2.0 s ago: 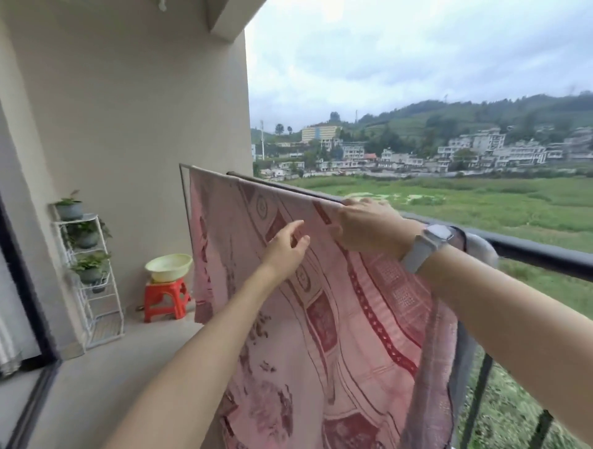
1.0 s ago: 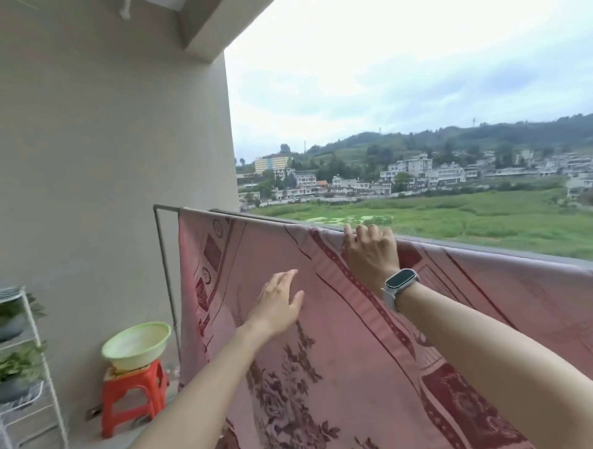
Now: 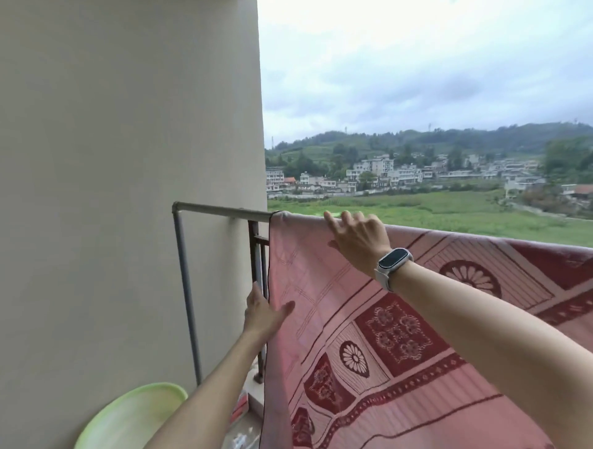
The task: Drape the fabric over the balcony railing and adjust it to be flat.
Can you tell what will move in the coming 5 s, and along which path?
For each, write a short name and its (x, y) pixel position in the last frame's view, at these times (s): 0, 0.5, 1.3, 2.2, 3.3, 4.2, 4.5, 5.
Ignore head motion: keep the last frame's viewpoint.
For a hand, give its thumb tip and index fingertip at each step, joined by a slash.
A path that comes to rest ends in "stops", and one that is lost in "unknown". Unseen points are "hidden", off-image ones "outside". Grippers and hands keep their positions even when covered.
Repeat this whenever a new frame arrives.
pink floral patterned sheet: (426, 361) (294, 245) (263, 205) (248, 214) (270, 246) (216, 257) (203, 236) (245, 200)
left hand: (295, 300)/(254, 281) (243, 155)/(239, 165) (265, 144)/(260, 147) (251, 137)/(253, 138) (219, 190)/(229, 179) (188, 219)/(182, 219) (165, 179)/(166, 188) (240, 158)/(240, 147)
right hand: (329, 238)/(328, 204) (321, 129)/(320, 134) (250, 181)/(259, 182) (235, 188)/(248, 193) (287, 153)/(292, 153) (196, 207)/(204, 203) (209, 185)/(207, 184) (269, 145)/(271, 139)

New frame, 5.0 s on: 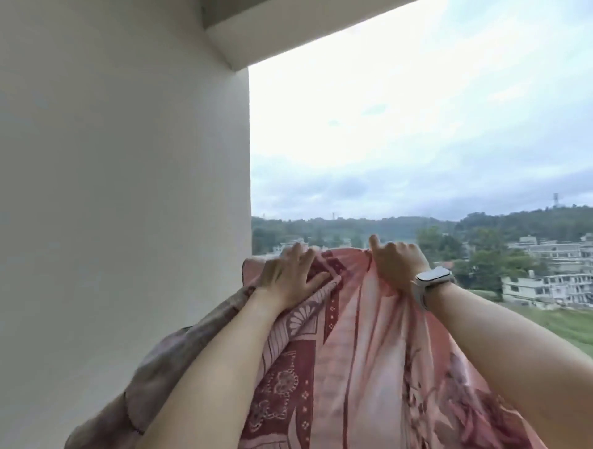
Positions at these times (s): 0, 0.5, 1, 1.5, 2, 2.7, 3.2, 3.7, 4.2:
pink floral patterned sheet: (347, 361) outside outside outside outside outside outside outside outside
left hand: (326, 272)/(314, 249) (263, 358)/(259, 354) (176, 399)/(182, 393) (280, 371)/(271, 363) outside/(146, 429) (301, 321)/(290, 299) outside/(472, 425) (567, 260)/(549, 263) outside
right hand: (380, 247)/(375, 237) (284, 367)/(289, 368) (266, 355)/(258, 360) (305, 332)/(308, 316) (267, 423)/(269, 393) (407, 305)/(407, 306) outside/(515, 420) outside outside

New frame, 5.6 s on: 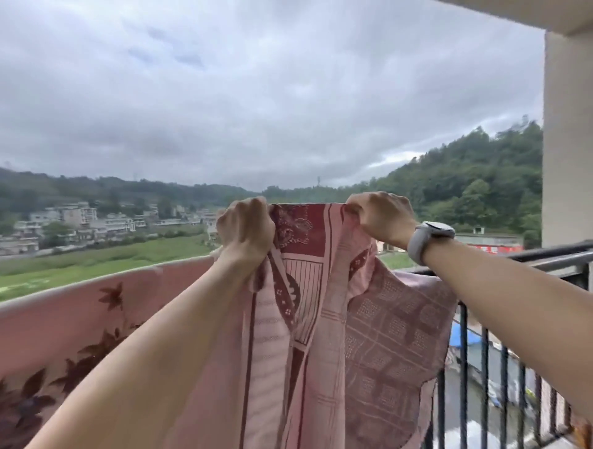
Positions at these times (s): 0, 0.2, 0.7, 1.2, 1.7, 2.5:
pink floral patterned sheet: (269, 343) (330, 305) (383, 351) (450, 334) (516, 308) (566, 370)
left hand: (258, 205)/(263, 216) (309, 202)/(310, 210) (464, 291)/(446, 283) (482, 241)/(477, 247) (529, 248)/(511, 241) (569, 318)/(556, 306)
right hand: (351, 200)/(346, 207) (385, 188)/(381, 194) (434, 252)/(433, 261) (502, 236)/(493, 239) (535, 228)/(527, 231) (583, 267)/(579, 261)

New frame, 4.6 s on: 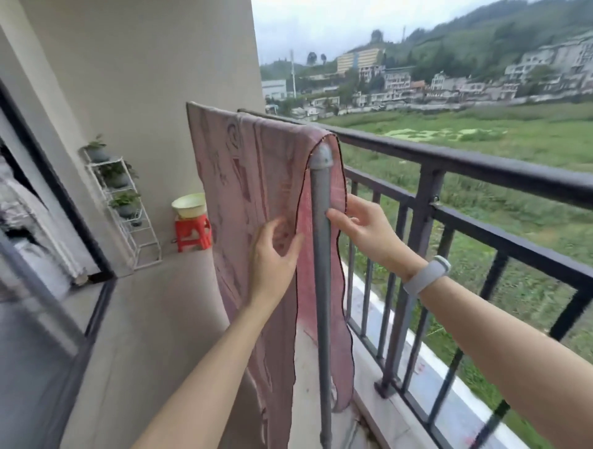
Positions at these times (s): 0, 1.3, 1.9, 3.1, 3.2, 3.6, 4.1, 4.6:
pink floral patterned sheet: (255, 236) (258, 234) (261, 226) (272, 219) stops
left hand: (301, 232)/(288, 216) (301, 216)/(306, 222) (330, 207)/(307, 183) (238, 254)/(235, 218) (215, 248)/(213, 216) (118, 250)/(117, 234) (114, 185)/(114, 179) (119, 153)/(120, 149)
right hand: (326, 210)/(320, 208) (361, 220)/(366, 237) (360, 284)/(360, 267) (277, 235)/(267, 193) (230, 239)/(219, 199) (170, 247)/(171, 234) (154, 187)/(155, 181) (150, 153)/(149, 151)

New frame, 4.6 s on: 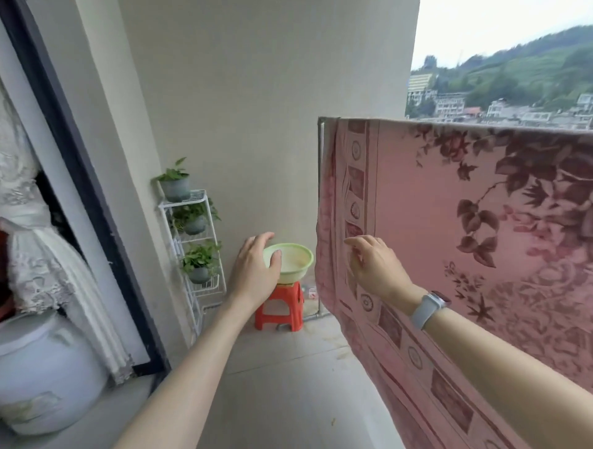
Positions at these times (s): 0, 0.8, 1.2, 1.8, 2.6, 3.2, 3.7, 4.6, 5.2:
pink floral patterned sheet: (482, 264) (482, 264) (348, 156) (329, 153) (321, 162) (328, 163) (330, 165) (315, 151) (320, 159)
left hand: (275, 247)/(272, 231) (312, 131)/(315, 129) (327, 121)/(329, 126) (324, 112)/(325, 115) (312, 169)/(314, 167) (325, 152)/(326, 155) (326, 157)/(325, 161) (320, 117)/(319, 118) (318, 129)/(319, 131)
right hand: (354, 251)/(344, 240) (328, 129)/(326, 127) (330, 125)/(331, 122) (329, 121)/(332, 115) (319, 153)/(320, 152) (323, 160)/(326, 159) (322, 154)/(324, 155) (319, 132)/(320, 125) (319, 149)/(321, 143)

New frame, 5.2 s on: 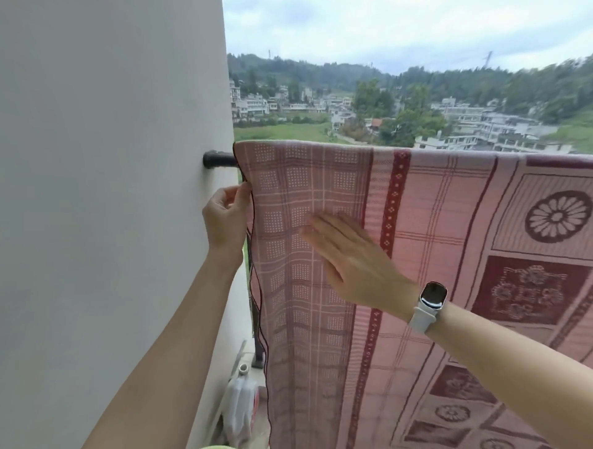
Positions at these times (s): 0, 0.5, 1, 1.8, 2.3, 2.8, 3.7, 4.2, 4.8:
pink floral patterned sheet: (426, 296) (439, 313) (511, 300) outside outside outside (510, 257) outside outside
left hand: (246, 181)/(249, 186) (251, 233)/(248, 233) (427, 175)/(407, 147) outside outside/(582, 169) (491, 149)/(451, 168) (361, 127)/(327, 162) outside outside
right hand: (324, 252)/(303, 228) (371, 255)/(352, 233) (489, 194)/(476, 159) outside outside outside/(581, 155) (456, 138)/(470, 166) outside outside

